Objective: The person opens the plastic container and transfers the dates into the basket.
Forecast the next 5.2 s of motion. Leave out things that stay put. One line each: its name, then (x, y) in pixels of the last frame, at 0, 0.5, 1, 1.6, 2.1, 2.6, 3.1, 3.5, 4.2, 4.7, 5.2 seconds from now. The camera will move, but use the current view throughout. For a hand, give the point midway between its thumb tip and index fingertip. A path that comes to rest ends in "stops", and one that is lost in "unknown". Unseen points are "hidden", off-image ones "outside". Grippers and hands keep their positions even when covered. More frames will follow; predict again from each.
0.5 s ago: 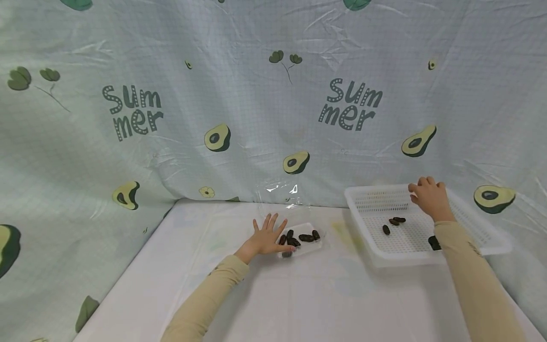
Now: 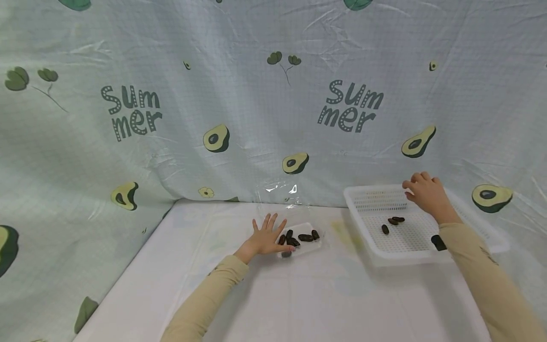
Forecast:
dark brown date: (305, 237) (305, 237) (305, 237) (305, 237) (305, 237) (305, 237) (303, 237) (303, 237) (302, 235) (300, 230) (302, 224)
right hand: (402, 192) (377, 195) (357, 200) (323, 213) (306, 224) (301, 235) (300, 239) (300, 238) (298, 236) (296, 229) (300, 223)

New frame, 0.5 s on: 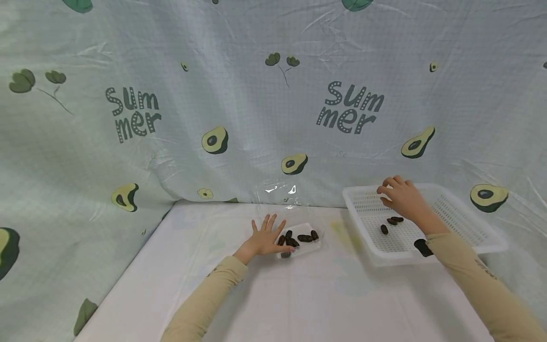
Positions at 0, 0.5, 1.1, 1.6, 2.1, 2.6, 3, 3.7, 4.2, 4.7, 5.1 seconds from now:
dark brown date: (304, 237) (304, 237) (304, 237) (304, 237) (304, 237) (302, 237) (302, 237) (301, 235) (299, 231) (301, 225) (306, 217)
right hand: (376, 197) (356, 202) (321, 215) (304, 225) (299, 236) (298, 240) (298, 239) (296, 237) (295, 230) (298, 224) (303, 217)

